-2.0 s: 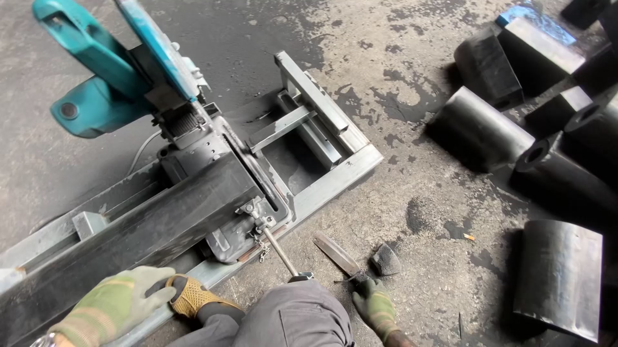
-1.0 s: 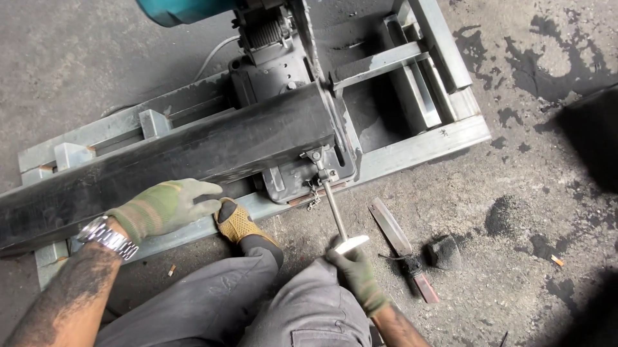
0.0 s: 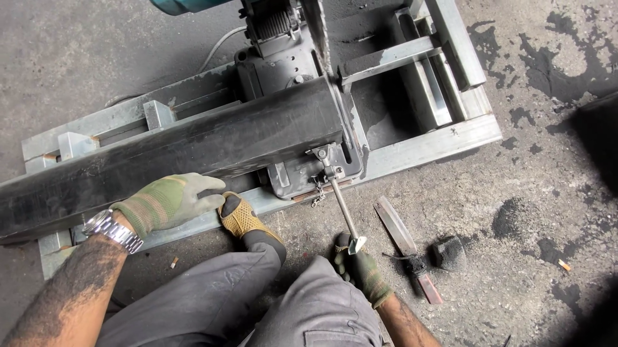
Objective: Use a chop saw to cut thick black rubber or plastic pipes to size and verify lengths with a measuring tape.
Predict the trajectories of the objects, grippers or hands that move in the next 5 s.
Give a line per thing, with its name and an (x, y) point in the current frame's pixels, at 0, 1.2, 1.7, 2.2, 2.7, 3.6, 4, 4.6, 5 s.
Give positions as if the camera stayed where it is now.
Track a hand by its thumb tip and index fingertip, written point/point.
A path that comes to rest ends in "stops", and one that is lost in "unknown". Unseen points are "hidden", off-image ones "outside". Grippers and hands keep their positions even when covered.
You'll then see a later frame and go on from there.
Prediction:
long thick black pipe: (164, 159) (164, 159) (158, 160) (153, 160) (134, 161) (151, 170) (182, 174) (256, 152) (244, 154)
metal vise screw with T-handle: (345, 210) (342, 211) (331, 207) (334, 196) (330, 213) stops
left hand: (221, 200)/(218, 188) (219, 202)/(219, 190) (199, 151)/(192, 142) (197, 152)/(190, 138) (149, 201)/(133, 201) (162, 191)/(192, 184) (206, 210)/(211, 207) (206, 222)/(219, 218) (185, 209)/(203, 203)
right hand: (352, 243)/(341, 262) (340, 246)/(341, 258) (341, 176)/(335, 190) (334, 206)/(333, 204) (353, 138)/(356, 132) (302, 107)/(311, 115) (352, 110)/(358, 125) (459, 85)/(461, 99) (440, 54)/(450, 70)

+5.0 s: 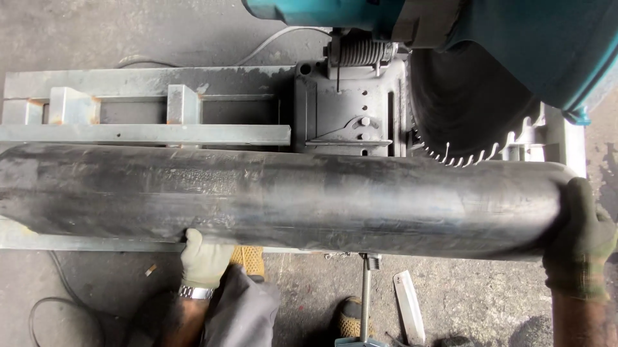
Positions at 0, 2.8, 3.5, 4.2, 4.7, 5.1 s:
long thick black pipe: (285, 200) (312, 173) (315, 169) (323, 178) (331, 179) (330, 175)
metal vise screw with T-handle: (365, 301) (365, 301) (365, 301) (365, 301) (381, 291) (372, 311)
right hand: (580, 181)/(562, 182) (478, 206)/(441, 190) (460, 209)/(432, 204) (417, 237)/(417, 251) (370, 298)/(371, 310) (369, 300)/(390, 275)

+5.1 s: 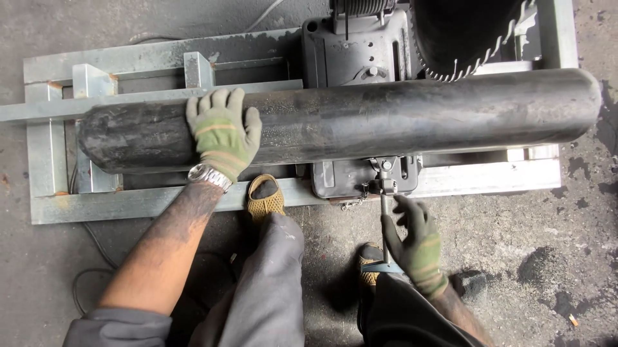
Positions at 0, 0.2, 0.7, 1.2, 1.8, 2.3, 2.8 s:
long thick black pipe: (338, 123) (341, 121) (334, 113) (343, 117) (340, 114) (339, 113) (339, 109)
left hand: (254, 110)/(240, 90) (259, 109)/(247, 89) (259, 106)/(247, 86) (262, 107)/(251, 86) (263, 103)/(252, 82) (265, 103)/(254, 80) (264, 95)/(254, 72)
right hand: (382, 218)/(399, 194) (376, 278)/(392, 254) (382, 277)/(397, 261) (384, 272)/(392, 261) (357, 344)/(357, 322) (376, 284)/(384, 258) (377, 270)/(392, 268)

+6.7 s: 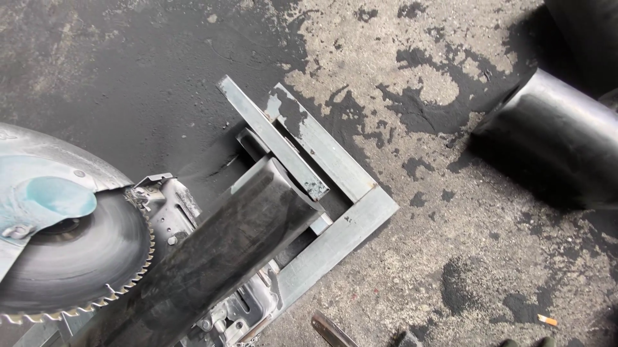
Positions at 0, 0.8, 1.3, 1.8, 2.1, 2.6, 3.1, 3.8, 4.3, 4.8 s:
long thick black pipe: hidden (146, 323) (174, 310) (195, 290) (197, 291) (192, 298) (196, 295) (196, 293) (199, 296) (182, 308)

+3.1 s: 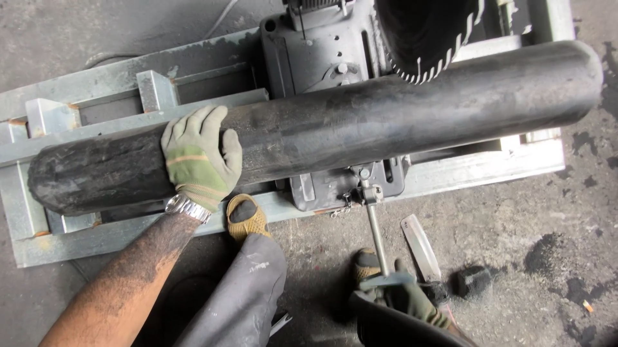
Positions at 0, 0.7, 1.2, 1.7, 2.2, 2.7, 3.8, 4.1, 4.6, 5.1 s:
metal vise screw with T-handle: (377, 239) (371, 239) (369, 241) (375, 240) (370, 242) (379, 252) (388, 253) (385, 246) (380, 250) (382, 230)
left hand: (231, 132)/(221, 107) (231, 130)/(221, 106) (227, 139)/(217, 117) (68, 189)/(56, 181) (15, 171)/(10, 160) outside (135, 161)/(122, 146) (202, 144)/(185, 128) (205, 148)/(188, 127) (210, 141)/(187, 116)
right hand: (374, 278)/(366, 292) (357, 296)/(353, 315) (384, 271)/(386, 259) (386, 205)/(362, 216) (388, 206)/(362, 215) (404, 218)/(381, 232) (398, 246)/(398, 242) (381, 263)/(381, 267) (411, 235)/(414, 223) (386, 287)/(381, 272)

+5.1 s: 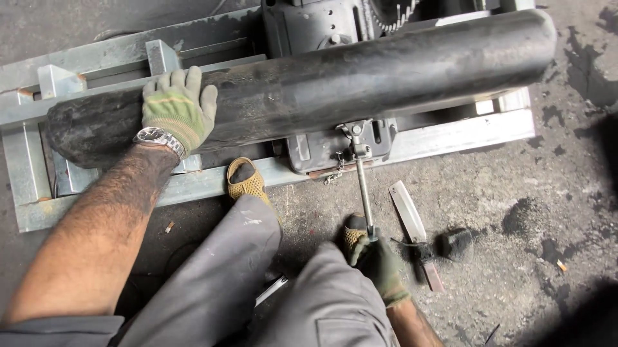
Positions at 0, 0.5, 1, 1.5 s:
right hand: (368, 245)/(364, 235) (376, 236)/(362, 241) (383, 228)/(364, 245) (361, 249)/(381, 228)

